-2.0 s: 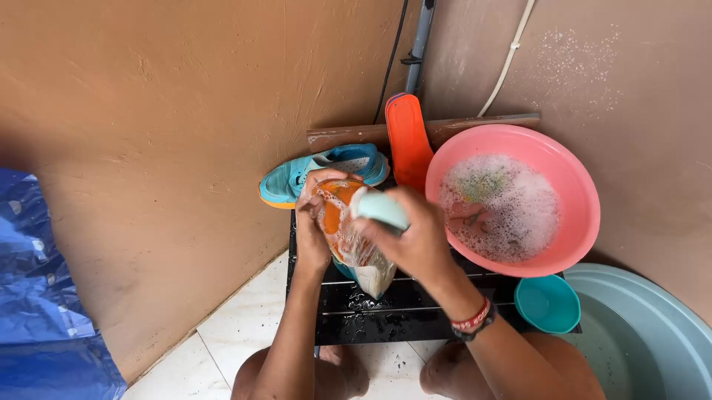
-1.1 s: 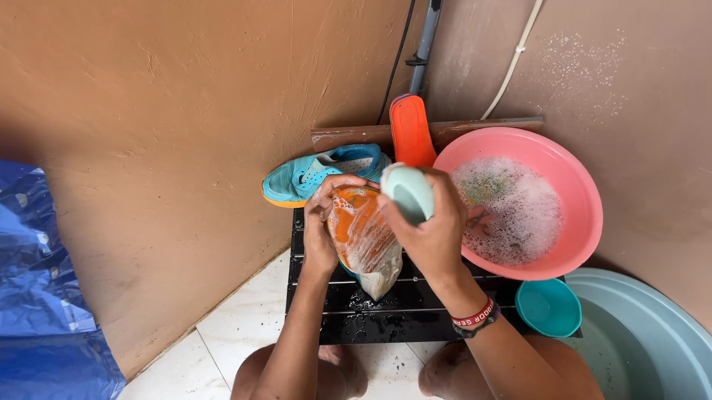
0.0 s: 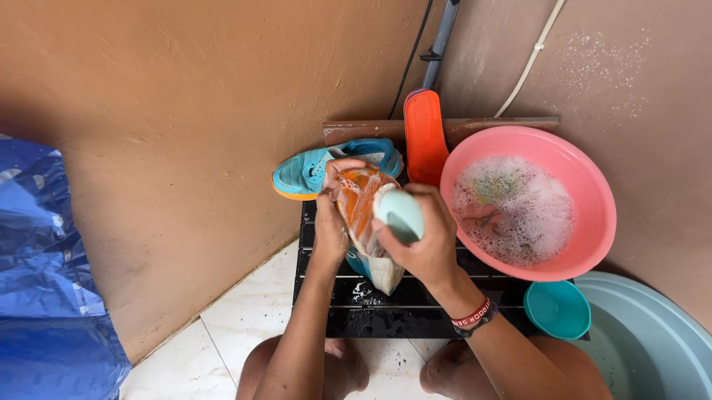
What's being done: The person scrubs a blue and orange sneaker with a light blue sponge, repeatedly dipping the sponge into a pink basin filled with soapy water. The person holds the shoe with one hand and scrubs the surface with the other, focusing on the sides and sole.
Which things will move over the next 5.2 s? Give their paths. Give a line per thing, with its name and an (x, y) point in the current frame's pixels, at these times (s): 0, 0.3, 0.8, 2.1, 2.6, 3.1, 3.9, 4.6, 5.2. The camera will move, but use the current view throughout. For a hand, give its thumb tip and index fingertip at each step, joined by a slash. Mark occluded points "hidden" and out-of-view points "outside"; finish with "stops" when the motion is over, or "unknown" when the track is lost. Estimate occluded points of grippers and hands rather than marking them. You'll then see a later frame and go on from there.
blue and orange sneaker: (367, 226) (369, 229) (376, 234) (386, 240) (376, 230) (384, 239) (386, 244) (387, 242) (395, 252)
light blue scrub brush: (397, 213) (406, 204) (395, 227) (414, 196) (386, 239) (421, 192) (416, 205) (411, 196) (412, 213)
left hand: (335, 179)/(362, 164) (339, 186)/(369, 173) (354, 192)/(390, 178) (367, 203)/(395, 192) (352, 192)/(394, 182) (355, 196)/(390, 185) (356, 201)/(393, 191) (353, 195)/(393, 184) (371, 204)/(405, 204)
right hand: (375, 235)/(393, 209) (387, 212)/(408, 187) (376, 243)/(388, 206) (391, 214)/(414, 187) (360, 260)/(374, 232) (402, 202)/(421, 177) (394, 220)/(411, 192) (385, 212)/(404, 179) (392, 232)/(403, 202)

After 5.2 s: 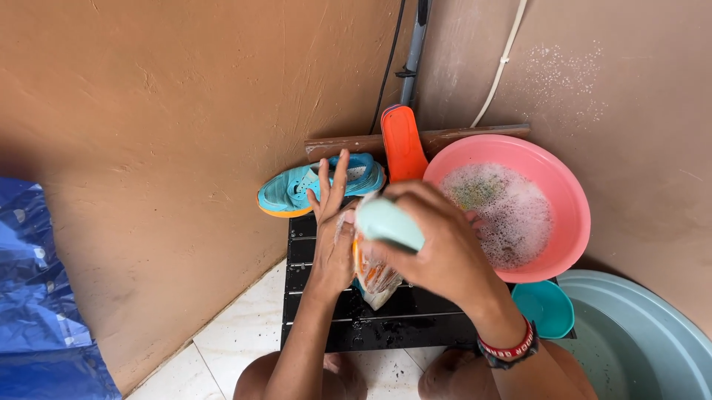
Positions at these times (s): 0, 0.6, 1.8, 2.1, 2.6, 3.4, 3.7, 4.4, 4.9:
blue and orange sneaker: (375, 262) (364, 240) (355, 244) (358, 244) (371, 253) (387, 259) (385, 256) (389, 257) (379, 253)
light blue scrub brush: (387, 223) (370, 293) (407, 201) (393, 211) (394, 211) (409, 214) (412, 205) (412, 207) (397, 212)
left hand: (347, 217)/(384, 215) (326, 197)/(365, 191) (312, 196)/(330, 188) (338, 199)/(330, 189) (348, 221)/(345, 207) (353, 234)/(378, 213) (340, 233)/(368, 210) (340, 242)/(370, 213) (337, 224)/(355, 204)
right hand: (368, 243)/(378, 213) (369, 323)/(366, 298) (398, 213)/(408, 189) (373, 216)/(386, 202) (391, 203)/(393, 210) (389, 212)/(406, 200) (396, 209)/(407, 197) (396, 206)/(408, 199) (383, 209)/(389, 201)

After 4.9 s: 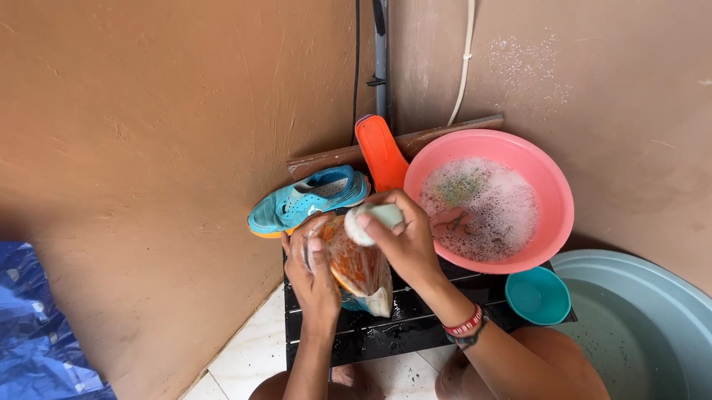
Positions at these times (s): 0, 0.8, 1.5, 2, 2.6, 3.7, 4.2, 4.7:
blue and orange sneaker: (356, 264) (337, 260) (337, 256) (335, 264) (349, 266) (346, 261) stops
light blue scrub brush: (372, 221) (351, 267) (358, 264) (370, 242) (383, 227) (380, 234) (379, 223) (378, 225)
left hand: (310, 243)/(329, 219) (308, 251)/(341, 229) (289, 240)/(317, 216) (277, 236)/(296, 218) (364, 247)/(311, 206) (354, 256)/(355, 234) (329, 253)/(335, 233) (319, 252)/(326, 234)
right hand: (357, 221)/(364, 212) (327, 304)/(359, 270) (334, 291)/(362, 265) (358, 243)/(367, 237) (374, 216)/(379, 220) (361, 244)/(379, 221) (369, 221)/(370, 212) (364, 220)/(368, 216)

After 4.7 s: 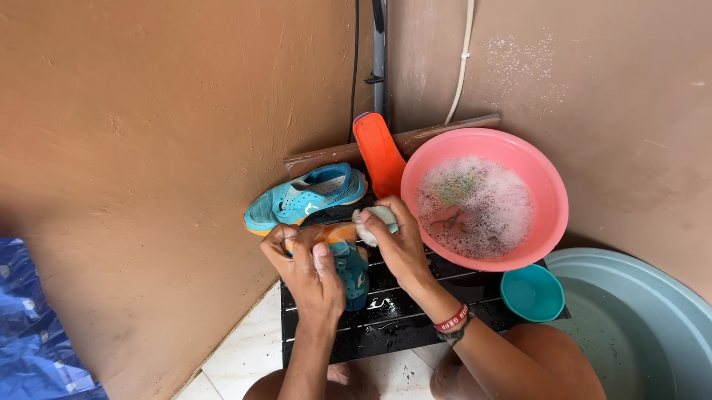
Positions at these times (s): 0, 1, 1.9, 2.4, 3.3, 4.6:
blue and orange sneaker: (345, 258) (347, 269) (347, 266) (344, 268) stops
light blue scrub brush: (375, 223) (357, 232) (362, 231) (345, 236) (338, 254) (354, 243)
left hand: (317, 249)/(324, 232) (324, 256)/(328, 238) (320, 258)/(328, 238) (320, 255)/(321, 231) (320, 264)/(322, 233) (320, 268)/(324, 233)
right hand: (362, 218)/(365, 214) (343, 231)/(352, 220) (347, 235)/(358, 225) (330, 246)/(344, 233) (313, 277)/(331, 256) (329, 260)/(347, 240)

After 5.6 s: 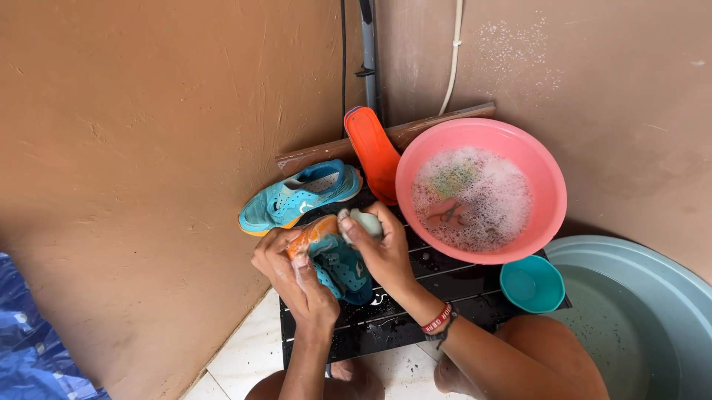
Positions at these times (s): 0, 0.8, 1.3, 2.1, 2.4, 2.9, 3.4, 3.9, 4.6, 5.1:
blue and orange sneaker: (336, 259) (333, 257) (320, 256) (314, 255) (312, 258) (311, 261) (307, 260) (307, 260) (315, 267) (341, 280)
light blue scrub brush: (360, 224) (356, 232) (359, 227) (335, 234) (347, 246) (337, 237) (341, 250) (334, 247) (337, 227) (435, 204)
left hand: (295, 262)/(298, 234) (309, 248)/(292, 235) (305, 225)/(261, 224) (290, 225)/(249, 228) (295, 228)/(252, 228) (288, 233)/(243, 236) (283, 229)/(233, 236) (277, 227)/(234, 234) (265, 226)/(233, 232) (278, 222)/(264, 227)
right hand: (343, 223)/(353, 228) (348, 227)/(353, 233) (372, 204)/(366, 218) (326, 229)/(330, 233) (335, 242)/(340, 247) (336, 224)/(335, 233) (332, 248)/(338, 250) (325, 242)/(333, 247) (338, 219)/(336, 230) (426, 188)/(435, 202)

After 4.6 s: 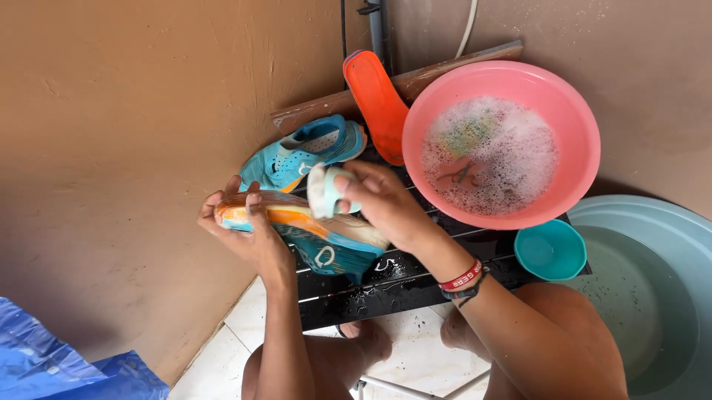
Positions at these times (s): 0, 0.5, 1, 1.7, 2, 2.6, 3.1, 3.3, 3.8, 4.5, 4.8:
blue and orange sneaker: (309, 233) (340, 245) (354, 243) (351, 242) (349, 240) (348, 241) (353, 241) (351, 239) (349, 239) (326, 213) (322, 216)
light blue scrub brush: (330, 191) (443, 161) (457, 188) (365, 225) (366, 218) (369, 234) (364, 211) (372, 230) (360, 211) (380, 215) (369, 201)
left hand: (250, 191)/(217, 198) (269, 185)/(256, 190) (308, 178)/(283, 182) (299, 176)/(283, 182) (296, 176)/(280, 177) (298, 179)/(283, 175) (300, 178)/(282, 174) (300, 177)/(284, 173) (298, 179)/(281, 172) (283, 188)/(257, 160) (280, 213)/(271, 170)
right hand: (330, 182)/(330, 194) (432, 143)/(443, 159) (434, 177)/(444, 178) (356, 229)/(366, 238) (354, 210)/(361, 228) (359, 237)/(378, 253) (360, 217)/(366, 228) (368, 237)/(383, 246) (344, 229)/(372, 237) (375, 213)/(392, 227) (355, 201)/(370, 214)

